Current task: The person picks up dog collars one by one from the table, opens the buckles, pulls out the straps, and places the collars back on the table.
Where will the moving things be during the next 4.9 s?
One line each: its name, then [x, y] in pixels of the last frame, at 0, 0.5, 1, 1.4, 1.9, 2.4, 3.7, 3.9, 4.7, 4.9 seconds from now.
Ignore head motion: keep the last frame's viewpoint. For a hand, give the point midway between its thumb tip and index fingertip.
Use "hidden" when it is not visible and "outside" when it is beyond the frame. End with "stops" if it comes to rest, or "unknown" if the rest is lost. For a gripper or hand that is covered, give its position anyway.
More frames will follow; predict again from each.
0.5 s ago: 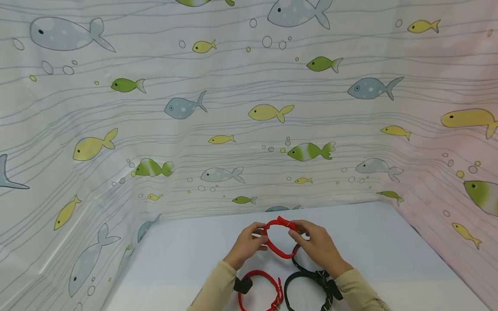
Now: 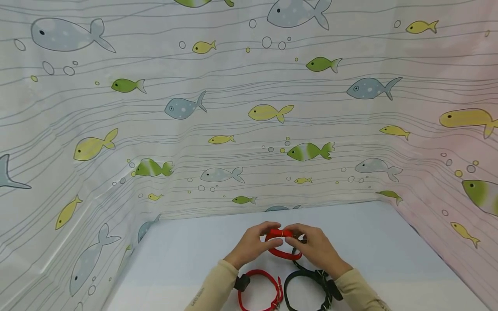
left hand: [277, 234] [279, 242] [278, 240] [276, 237] [281, 241] [276, 240] [281, 243] [281, 245] [273, 241] [273, 237]

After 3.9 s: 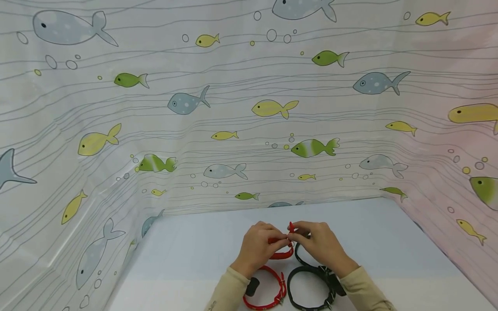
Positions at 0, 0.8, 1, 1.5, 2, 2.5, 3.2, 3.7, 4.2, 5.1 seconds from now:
red dog collar: [283, 244] [281, 240] [285, 238] [289, 242] [285, 240] [289, 245] [291, 248] stops
left hand: [285, 241] [277, 238] [278, 233] [285, 240] [278, 232] [278, 237] stops

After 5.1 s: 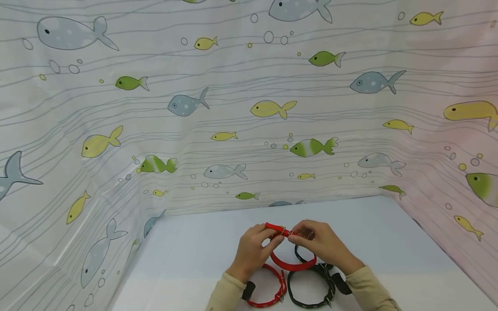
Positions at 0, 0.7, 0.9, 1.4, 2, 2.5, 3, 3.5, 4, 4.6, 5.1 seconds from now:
red dog collar: [291, 247] [289, 248] [290, 249] [291, 249] [293, 250] [287, 252] [286, 253] [288, 256] [282, 252] [274, 224] [275, 221]
left hand: [278, 238] [275, 236] [276, 235] [276, 235] [273, 231] [268, 229] [267, 228] [270, 231] [261, 223] [246, 204] [238, 207]
right hand: [286, 238] [285, 237] [284, 236] [285, 235] [287, 234] [286, 234] [285, 234] [284, 233] [291, 223] [298, 201] [306, 203]

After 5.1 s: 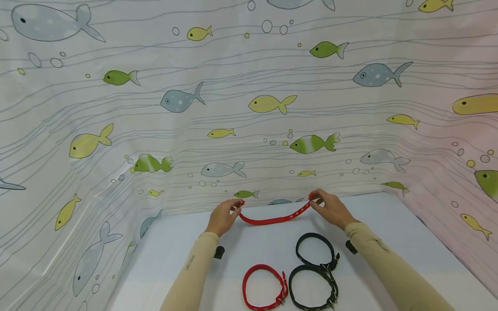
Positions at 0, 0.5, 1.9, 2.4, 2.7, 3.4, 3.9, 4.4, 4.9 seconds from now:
black dog collar: [316, 251] [316, 251] [316, 251] [317, 253] [311, 247] [299, 231] [296, 232] [293, 255] [290, 257]
left hand: [237, 206] [223, 221] [295, 227] [302, 239] [292, 235] [278, 221] [276, 232] [292, 242] [288, 245]
right hand: [307, 201] [322, 216] [329, 223] [332, 229] [326, 229] [312, 228] [309, 228] [294, 246] [293, 245]

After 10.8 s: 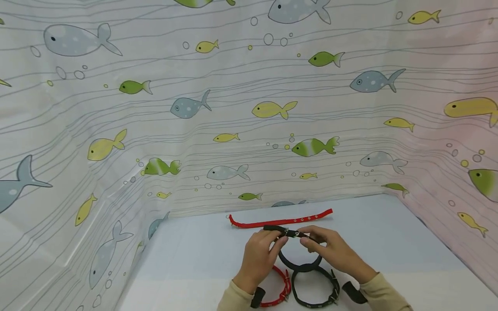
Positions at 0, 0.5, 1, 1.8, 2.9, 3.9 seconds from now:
black dog collar: [297, 249] [298, 253] [298, 255] [298, 256] [298, 260] [288, 249]
left hand: [283, 240] [285, 243] [285, 243] [286, 243] [283, 238] [263, 225]
right hand: [296, 239] [294, 241] [294, 242] [295, 242] [294, 241] [307, 222]

